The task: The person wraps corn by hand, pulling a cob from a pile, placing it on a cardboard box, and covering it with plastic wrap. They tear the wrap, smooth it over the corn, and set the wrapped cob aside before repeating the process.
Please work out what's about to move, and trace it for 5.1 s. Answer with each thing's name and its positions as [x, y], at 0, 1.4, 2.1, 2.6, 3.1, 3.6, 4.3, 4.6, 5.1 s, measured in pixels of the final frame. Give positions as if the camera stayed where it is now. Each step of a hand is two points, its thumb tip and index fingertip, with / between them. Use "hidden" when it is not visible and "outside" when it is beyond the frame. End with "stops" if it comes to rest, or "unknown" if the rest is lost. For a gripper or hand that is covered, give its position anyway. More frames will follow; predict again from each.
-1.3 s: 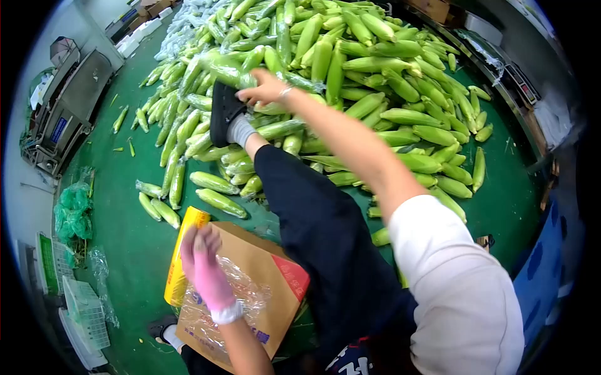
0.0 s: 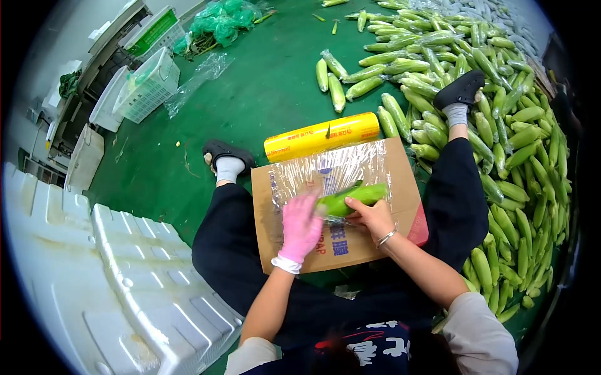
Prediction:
green corn cob: [351, 199] [377, 285] [435, 258] [509, 95] hidden hidden hidden hidden hidden
green corn cob: hidden hidden hidden hidden [516, 234] [347, 211] [355, 215] [356, 219] [358, 215]
left hand: [329, 209]/[315, 193] [374, 297]/[362, 305] [443, 225]/[435, 205] [376, 165]/[374, 159] [281, 234]/[271, 228] [302, 254]/[301, 261] [340, 237]/[327, 207] [337, 241]/[326, 219] [344, 232]/[335, 204]
right hand: [347, 203]/[349, 203] [343, 248]/[329, 225] [430, 298]/[413, 295] [513, 163]/[525, 143] [517, 241]/[527, 216] [365, 207]/[369, 194] [375, 238]/[378, 218] [416, 204]/[415, 200] [342, 198]/[346, 188]

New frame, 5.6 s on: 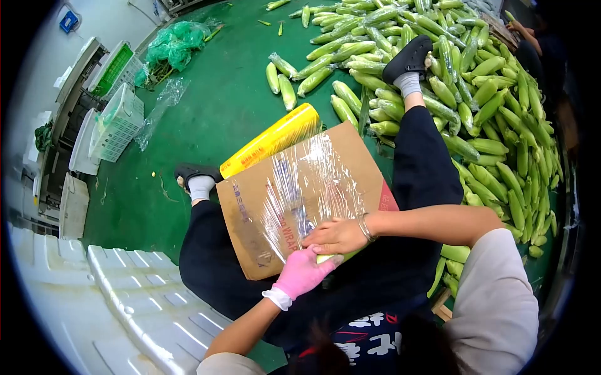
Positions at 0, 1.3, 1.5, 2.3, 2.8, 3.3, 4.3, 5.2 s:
yellow plastic wrap roll: [269, 142] [269, 142] [269, 142] [272, 145] [284, 143] [277, 138] [284, 146] [282, 141]
green corn cob: [333, 254] [411, 279] [393, 263] hidden hidden hidden hidden hidden
green corn cob: hidden hidden hidden [283, 151] [283, 151] [282, 148] [280, 143] [521, 119]
left hand: [339, 260]/[327, 251] [371, 268]/[371, 270] [431, 264]/[416, 240] [238, 146]/[228, 147] [265, 158]/[249, 144] [246, 134]/[237, 123] [273, 154]/[263, 140] [262, 144]/[261, 134]
right hand: [316, 254]/[306, 245] [462, 254]/[451, 266] [408, 233]/[400, 238] [320, 91]/[330, 82] [328, 133]/[331, 136] [463, 185]/[460, 180] [303, 158]/[304, 153] [507, 130]/[508, 125]

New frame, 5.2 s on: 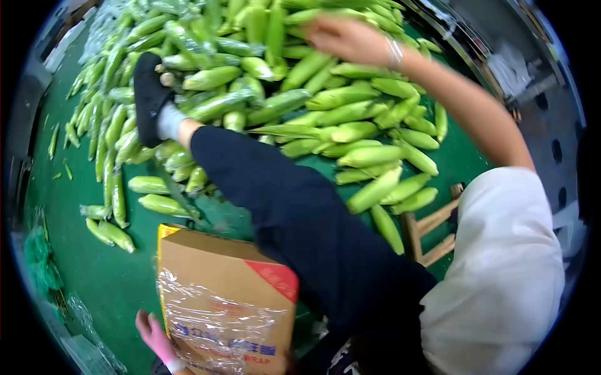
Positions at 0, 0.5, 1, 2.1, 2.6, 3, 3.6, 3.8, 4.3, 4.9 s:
green corn cob: [387, 229] [394, 235] outside [292, 373] [237, 359] outside [349, 365] [400, 347] [374, 365] [182, 91]
left hand: [153, 320]/[143, 312] [245, 373]/[238, 369] [238, 371]/outside [303, 364]/[279, 370] [251, 351]/[221, 356] [296, 362]/[324, 356] [339, 368]/[360, 352] [383, 360]/[387, 338] [374, 371]/[354, 366] [253, 293]/[228, 275]
right hand: [314, 46]/[309, 37] [385, 240]/[394, 221] outside [287, 331]/[280, 328] [221, 368]/[216, 352] [265, 361]/[245, 356] [267, 360]/[257, 360] [265, 358]/[254, 358] [341, 312]/[343, 321] [189, 111]/[206, 122]

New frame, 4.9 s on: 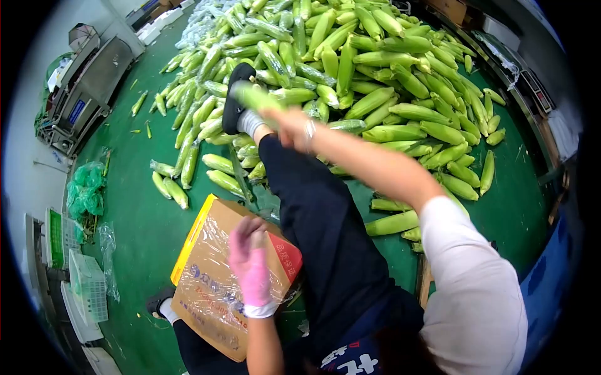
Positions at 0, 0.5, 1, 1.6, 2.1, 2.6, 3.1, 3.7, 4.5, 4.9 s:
green corn cob: hidden hidden [216, 305] [240, 323] [263, 319] [234, 314] [274, 319] [330, 340] [275, 37] hidden
left hand: [259, 237]/[250, 222] [213, 337]/[208, 335] [244, 333]/[241, 338] [236, 330]/[220, 323] [272, 341]/[248, 331] [248, 325]/[220, 322] [275, 329]/[277, 330] [325, 353]/[324, 347] [211, 270]/[214, 262] [210, 338]/[207, 337]
right hand: [262, 115]/[273, 126] [418, 202]/[417, 177] [246, 310]/[230, 289] [261, 318]/[239, 306] [265, 273]/[267, 274] [216, 288]/[215, 283] [247, 324]/[235, 316] [323, 324]/[324, 319] [319, 75]/[321, 61] [403, 142]/[401, 123]

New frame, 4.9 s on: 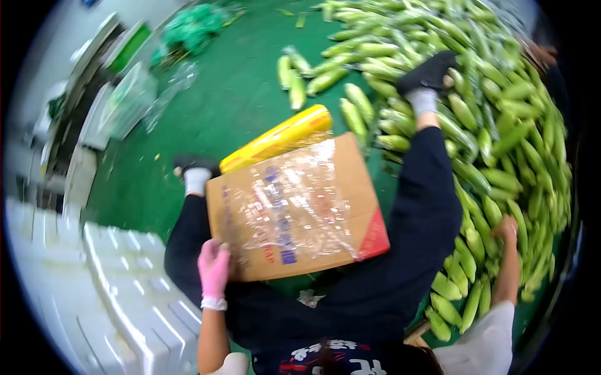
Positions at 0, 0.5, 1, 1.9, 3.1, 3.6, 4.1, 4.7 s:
green corn cob: [494, 214] [354, 216] [263, 258] [279, 262] [337, 323] [494, 73] hidden hidden
green corn cob: hidden hidden hidden hidden hidden hidden [495, 211] [265, 263]
left hand: [227, 246]/[222, 243] [256, 243]/[243, 239] [212, 267]/[218, 268] [284, 277]/[263, 252] [316, 297]/[315, 297] [338, 168]/[341, 156] [247, 257]/[231, 248] [224, 262]/[232, 266]
right hand: [494, 232]/[505, 217] [371, 253]/[377, 213] [292, 266]/[265, 243] [298, 250]/[304, 228] [358, 325]/[351, 323] [487, 102]/[499, 93] [493, 217]/[505, 195] [299, 243]/[305, 236]

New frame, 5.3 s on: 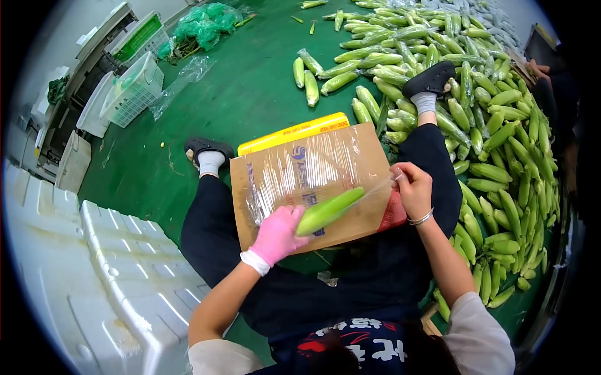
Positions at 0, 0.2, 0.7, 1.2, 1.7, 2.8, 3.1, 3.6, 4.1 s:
green corn cob: [328, 212] [322, 246] [328, 220] [363, 293] [410, 200] [469, 87] stops
green corn cob: hidden hidden hidden hidden hidden [367, 151] [291, 195] [312, 196] [336, 251]
left hand: [311, 241]/[303, 212] [312, 261]/[307, 232] [330, 231]/[315, 212] [342, 308]/[339, 316] [435, 198]/[424, 177] [279, 218]/[261, 217] [254, 229]/[252, 236] [306, 211]/[292, 186] [329, 268]/[317, 242]
right hand: [393, 176]/[388, 175] [345, 237]/[343, 222] [302, 212]/[294, 205] [329, 238]/[317, 225] [423, 240]/[422, 240] [391, 171]/[390, 140] [314, 205]/[299, 180] [331, 202]/[333, 180] [362, 244]/[361, 229]

